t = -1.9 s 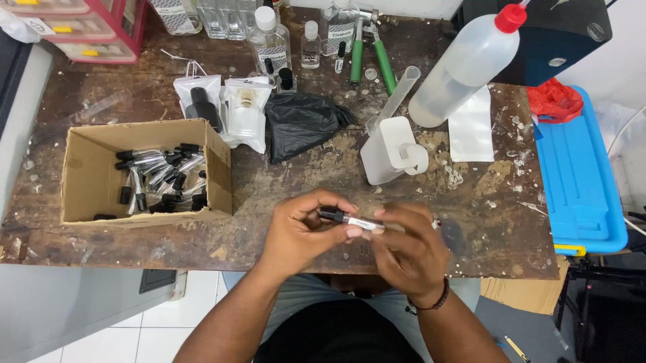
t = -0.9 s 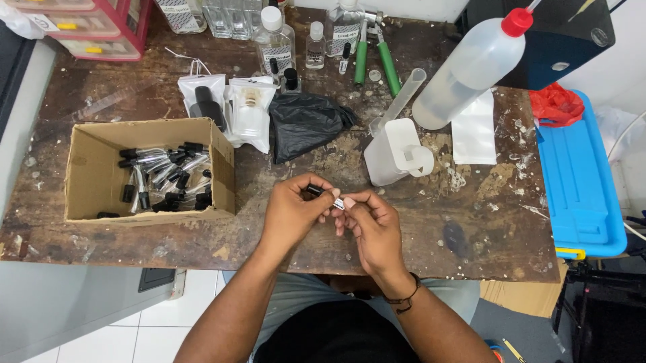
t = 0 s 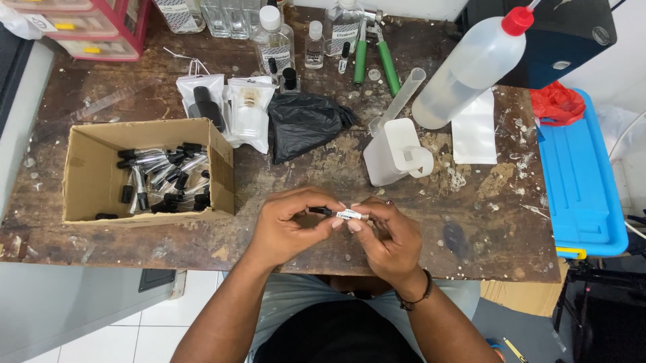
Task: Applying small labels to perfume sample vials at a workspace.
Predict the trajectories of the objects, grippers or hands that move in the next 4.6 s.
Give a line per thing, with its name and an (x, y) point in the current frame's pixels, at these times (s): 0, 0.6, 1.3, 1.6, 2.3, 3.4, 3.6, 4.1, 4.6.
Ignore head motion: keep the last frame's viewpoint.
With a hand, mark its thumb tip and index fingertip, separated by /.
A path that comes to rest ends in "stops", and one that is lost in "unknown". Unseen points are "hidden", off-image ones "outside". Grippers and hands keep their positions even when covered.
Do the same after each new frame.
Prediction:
labeled glass vial with black cap: (339, 213) (335, 218) (334, 215) (350, 198) (330, 210) (319, 52) (317, 59) (317, 65) (318, 68)
left hand: (343, 218)/(343, 207) (339, 221)/(338, 214) (341, 226)/(337, 210) (345, 219)/(342, 195) (329, 219)/(332, 203) (313, 126)/(312, 111) (318, 128)/(323, 118) (319, 125)/(326, 122) (319, 125)/(326, 123)
right hand: (354, 220)/(357, 206) (352, 225)/(356, 215) (351, 229)/(359, 219) (364, 218)/(375, 212) (346, 227)/(349, 199) (324, 38)/(319, 32) (319, 46)/(325, 43) (324, 44)/(329, 54) (325, 46)/(330, 56)

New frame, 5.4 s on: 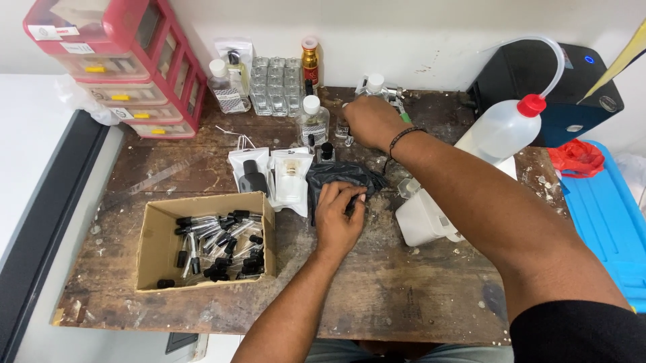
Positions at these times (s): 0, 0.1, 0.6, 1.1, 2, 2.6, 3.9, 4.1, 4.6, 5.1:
unlabeled glass vial with black cap: (312, 145) (312, 145) (312, 145) (312, 145) (309, 146) (297, 135) (376, 200) (374, 200) (372, 203) (368, 210)
left hand: (358, 195)/(365, 193) (359, 195)/(365, 192) (361, 195)/(366, 191) (350, 210)/(335, 194) (309, 142)/(304, 138) (308, 133)/(299, 134) (369, 196)/(374, 197) (368, 200)/(374, 199) (380, 208)/(387, 209) (381, 210)/(383, 216)
right hand: (356, 122)/(363, 131) (356, 123)/(363, 131) (358, 123)/(366, 128) (327, 206)/(332, 193) (354, 308)/(351, 277) (355, 309)/(354, 281) (389, 216)/(371, 214) (390, 218)/(372, 216) (382, 220)/(369, 221) (377, 227)/(367, 228)

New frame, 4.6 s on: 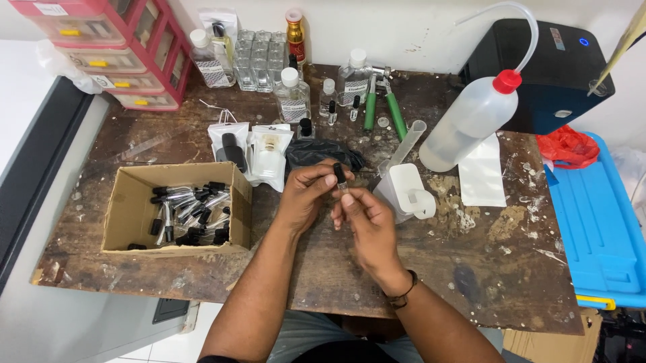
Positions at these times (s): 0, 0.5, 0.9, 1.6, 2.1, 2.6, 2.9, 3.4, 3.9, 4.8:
unlabeled glass vial with black cap: (341, 178) (339, 186) (337, 188) (327, 199) (323, 217) (335, 201) (322, 216) (340, 201) (347, 196) (346, 188)
left hand: (340, 180)/(348, 181) (346, 184)/(349, 190) (342, 182)/(343, 197) (292, 150)/(336, 158) (280, 155)/(318, 170) (298, 155)/(337, 156) (266, 150)/(311, 156) (271, 147)/(303, 153) (350, 190)/(348, 181) (344, 178)/(352, 173)
right hand: (346, 194)/(335, 195) (343, 201)/(333, 203) (342, 207)/(333, 212) (338, 213)/(339, 204) (330, 221)/(321, 237) (339, 211)/(336, 208) (335, 218)/(324, 231) (344, 215)/(336, 212) (346, 209)/(348, 206) (350, 210)/(339, 206)

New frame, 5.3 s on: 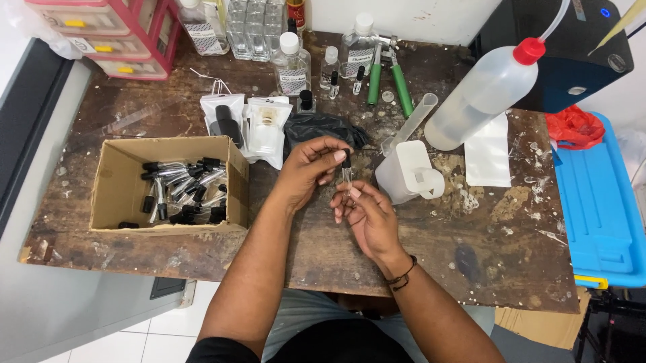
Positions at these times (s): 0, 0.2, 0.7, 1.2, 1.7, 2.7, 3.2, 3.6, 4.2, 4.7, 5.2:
unlabeled glass vial with black cap: (347, 168) (348, 169) (346, 166) (347, 163) (349, 163) (348, 182) (362, 191) (347, 176) (349, 177) (350, 178) (344, 166)
left hand: (345, 155)/(350, 146) (346, 156)/(353, 146) (349, 159)/(356, 149) (346, 158)/(352, 144) (345, 157)/(356, 142) (354, 175)/(362, 168) (360, 194)/(372, 167) (350, 176)/(342, 116) (357, 184)/(338, 109) (352, 187)/(330, 109) (352, 178)/(354, 157)
right hand: (354, 190)/(340, 186) (350, 191)/(346, 184) (349, 190)/(350, 182) (352, 190)/(346, 183) (355, 189)/(350, 182) (342, 196)/(339, 192) (343, 177)/(332, 202) (335, 149)/(330, 131) (333, 146)/(333, 125) (342, 145)/(338, 126) (340, 145)/(332, 135)

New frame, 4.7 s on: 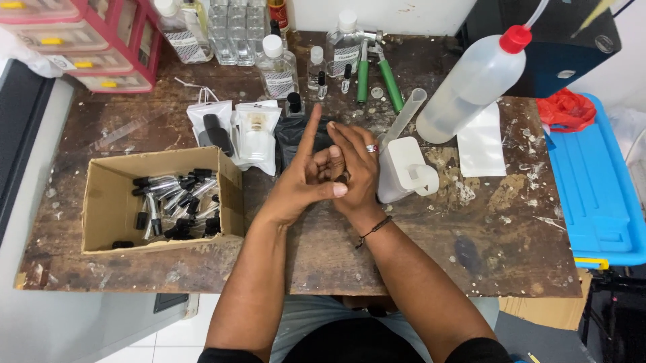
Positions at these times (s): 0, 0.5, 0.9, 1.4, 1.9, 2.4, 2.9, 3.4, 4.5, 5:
unlabeled glass vial with black cap: (343, 179) (337, 167) (326, 163) (312, 151) (304, 145) (312, 147) (309, 152) (294, 158) (326, 176) (329, 169)
left hand: (346, 188)/(318, 110) (346, 179)/(346, 158) (330, 162)/(330, 152) (310, 143)/(319, 144) (294, 136)/(314, 132) (305, 142)/(327, 136) (230, 136)/(311, 100) (310, 135)/(323, 115) (337, 151)/(320, 171) (331, 136)/(327, 148)
right hand: (332, 147)/(327, 128) (331, 146)/(322, 136) (325, 155)/(315, 149) (346, 155)/(330, 144) (345, 154)/(337, 152) (323, 166)/(315, 157) (320, 170)/(322, 158) (320, 170)/(323, 157) (324, 181)/(324, 169) (345, 161)/(342, 155)

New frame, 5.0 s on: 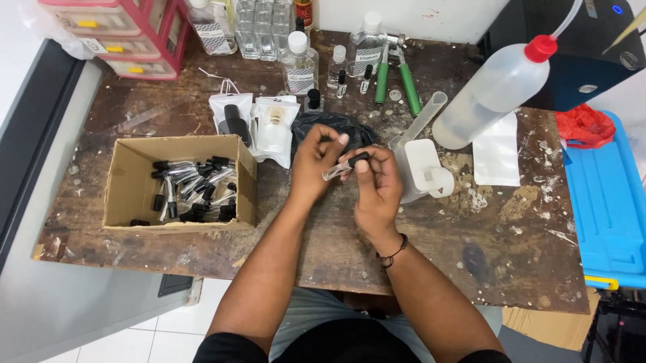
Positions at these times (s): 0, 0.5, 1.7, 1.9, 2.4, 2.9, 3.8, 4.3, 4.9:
unlabeled glass vial with black cap: (345, 166) (347, 165) (328, 140) (328, 140) (335, 154) (340, 169) (357, 176) (339, 160) (338, 158)
left hand: (349, 135)/(344, 147) (342, 147)/(342, 154) (327, 153)/(321, 103) (328, 153)/(320, 108) (338, 160)/(324, 101) (341, 176)/(339, 109) (352, 181)/(358, 141) (340, 169)/(339, 154) (340, 164)/(340, 150)
right hand: (362, 159)/(359, 154) (363, 153)/(363, 149) (346, 172)/(357, 134) (346, 172)/(355, 135) (323, 180)/(355, 134) (320, 191)/(365, 138) (399, 160)/(372, 113) (359, 157)/(355, 154) (365, 154)/(360, 151)

